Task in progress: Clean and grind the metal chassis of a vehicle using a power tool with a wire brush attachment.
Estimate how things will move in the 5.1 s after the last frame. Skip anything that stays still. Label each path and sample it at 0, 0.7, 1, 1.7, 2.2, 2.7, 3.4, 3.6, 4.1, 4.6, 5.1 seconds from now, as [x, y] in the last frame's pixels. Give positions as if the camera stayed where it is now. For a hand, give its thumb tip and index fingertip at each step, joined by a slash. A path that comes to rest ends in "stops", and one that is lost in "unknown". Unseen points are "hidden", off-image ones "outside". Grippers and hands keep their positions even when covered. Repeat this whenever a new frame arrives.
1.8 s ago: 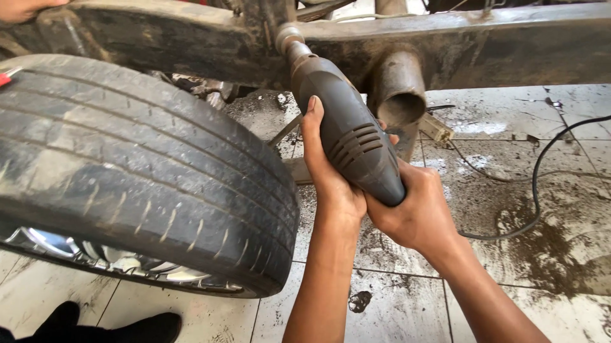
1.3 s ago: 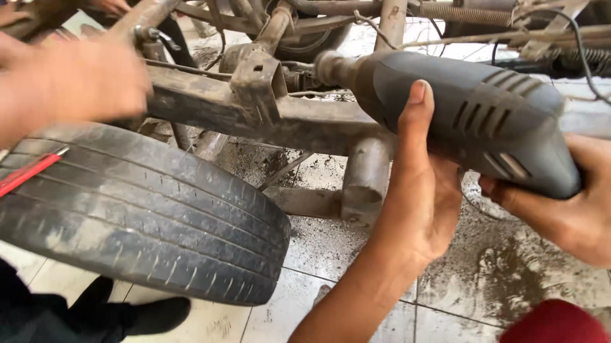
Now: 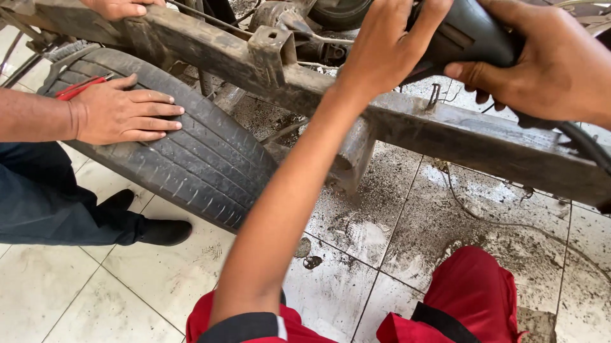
dark gray corded drill with wire brush: [456, 33] [406, 46] [390, 50] [365, 48] [402, 67] [390, 76] [392, 93] [377, 93] [401, 107] [418, 121] [418, 122]
left hand: [445, 6]/outside [398, 3]/[400, 20] [387, 3]/[383, 20] [369, 4]/[366, 14] [441, 28]/[427, 38] [443, 46]/[423, 36] [467, 88]/[444, 66] [448, 88]/[427, 72] [474, 112]/[444, 104] [495, 135]/[470, 110] [495, 137]/[464, 120]
right hand: [447, 74]/[446, 16] [404, 88]/[412, 23] [391, 92]/[399, 27] [356, 90]/[378, 22] [410, 108]/[428, 50] [401, 119]/[422, 69] [406, 139]/[430, 121] [391, 138]/[412, 122] [409, 153]/[433, 134] [424, 170]/[449, 152] [422, 170]/[447, 152]

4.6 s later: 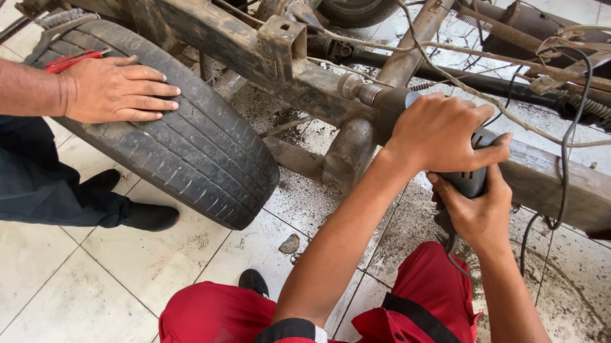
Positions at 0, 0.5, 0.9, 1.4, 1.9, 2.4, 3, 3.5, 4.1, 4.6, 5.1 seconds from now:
dark gray corded drill with wire brush: [430, 128] [429, 128] [405, 116] [381, 104] [367, 98] [363, 98] [365, 101] [365, 104] [364, 106] [364, 110] [369, 112]
left hand: [508, 147]/[482, 120] [507, 149]/[474, 130] [476, 135]/[445, 123] [448, 120]/[417, 112] [432, 114]/[412, 93] [427, 109]/[402, 100] [427, 114]/[399, 108] [426, 118]/[399, 113] [426, 124]/[397, 118] [426, 130]/[399, 120] [432, 130]/[402, 123]
right hand: [433, 177]/[457, 161] [431, 177]/[455, 160] [407, 166]/[430, 152] [384, 153]/[408, 138] [369, 146]/[390, 130] [365, 144]/[385, 128] [363, 151]/[385, 131] [366, 148]/[386, 138] [371, 145]/[384, 141] [371, 151]/[382, 150] [375, 154]/[386, 153]

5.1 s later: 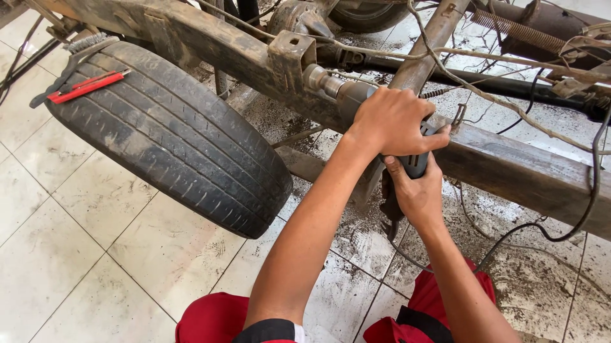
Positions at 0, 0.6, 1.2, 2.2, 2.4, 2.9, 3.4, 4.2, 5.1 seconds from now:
dark gray corded drill with wire brush: [380, 115] [396, 126] [410, 136] [424, 148] [424, 148] [432, 147] [440, 152] [449, 172] [463, 204]
left hand: [446, 132]/[414, 125] [466, 148]/[435, 137] [482, 166]/[447, 151] [497, 181]/[454, 168] [498, 181]/[453, 167] [508, 190]/[469, 165] [518, 199]/[478, 171] [504, 237]/[474, 204] [490, 280]/[495, 238]
right hand: [387, 157]/[399, 156] [393, 176]/[411, 168] [406, 189]/[422, 182] [420, 198]/[426, 195] [420, 199]/[426, 197] [425, 197]/[436, 196] [432, 203]/[439, 203] [429, 220]/[436, 220] [440, 241]/[463, 244]

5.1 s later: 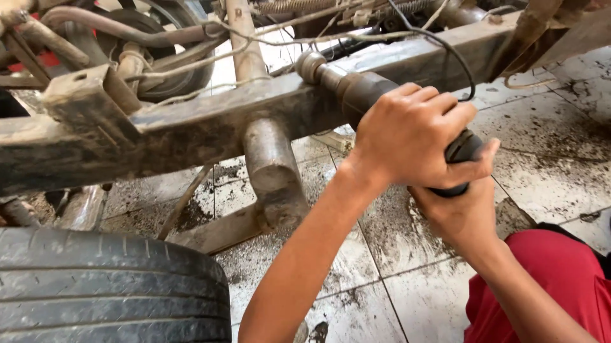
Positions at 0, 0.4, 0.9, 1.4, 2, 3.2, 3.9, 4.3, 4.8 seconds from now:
dark gray corded drill with wire brush: [399, 118] [425, 112] [438, 121] [448, 122] [458, 117] [477, 115] [471, 103] [440, 112] [426, 125]
left hand: [495, 159]/[456, 123] [530, 165]/[485, 126] [544, 169]/[494, 136] [554, 169]/[507, 139] [550, 176]/[517, 132] [572, 180]/[538, 132] [558, 148]/[534, 108] [535, 155]/[500, 117] [523, 174]/[484, 134]
right hand: [411, 176]/[432, 162] [429, 180]/[455, 165] [436, 182]/[460, 167] [442, 182]/[463, 170] [450, 177]/[471, 168] [465, 174]/[488, 169] [466, 160]/[489, 151] [440, 172]/[460, 163] [428, 183]/[447, 174]

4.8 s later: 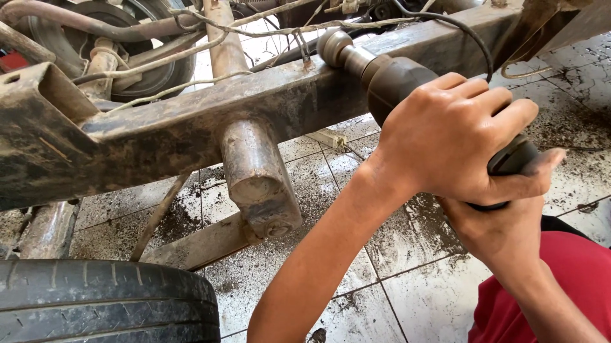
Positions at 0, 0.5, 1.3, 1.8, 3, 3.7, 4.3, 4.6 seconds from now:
dark gray corded drill with wire brush: [432, 114] [417, 127] [394, 129] [386, 115] [353, 116] [371, 125] [377, 132] [385, 135]
left hand: [569, 171]/[506, 122] [567, 188]/[497, 137] [540, 191]/[472, 134] [511, 173]/[461, 113] [474, 173]/[425, 110] [487, 171]/[434, 132] [502, 179]/[445, 137] [512, 185]/[452, 141]
right hand: [436, 184]/[458, 172] [438, 205]/[451, 195] [422, 201]/[442, 185] [410, 189]/[431, 172] [373, 184]/[394, 158] [398, 198]/[401, 181] [430, 200]/[429, 191] [454, 191]/[455, 176]

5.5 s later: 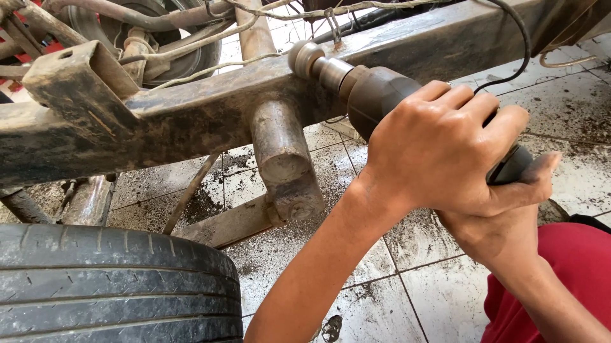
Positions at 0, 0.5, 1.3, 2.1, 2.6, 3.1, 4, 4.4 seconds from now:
dark gray corded drill with wire brush: [414, 122] [419, 128] [412, 139] [422, 146] [438, 138] [442, 136] [452, 139] [469, 134]
left hand: [570, 175]/[494, 128] [576, 182]/[499, 135] [571, 199]/[501, 149] [558, 201]/[487, 160] [581, 217]/[501, 167] [582, 207]/[507, 164] [559, 189]/[541, 157] [416, 141]/[396, 119]
right hand: [438, 197]/[450, 191] [441, 201]/[453, 190] [450, 214]/[460, 203] [435, 220]/[445, 211] [435, 214]/[452, 188] [437, 214]/[444, 196] [480, 213]/[512, 181] [470, 209]/[481, 190]

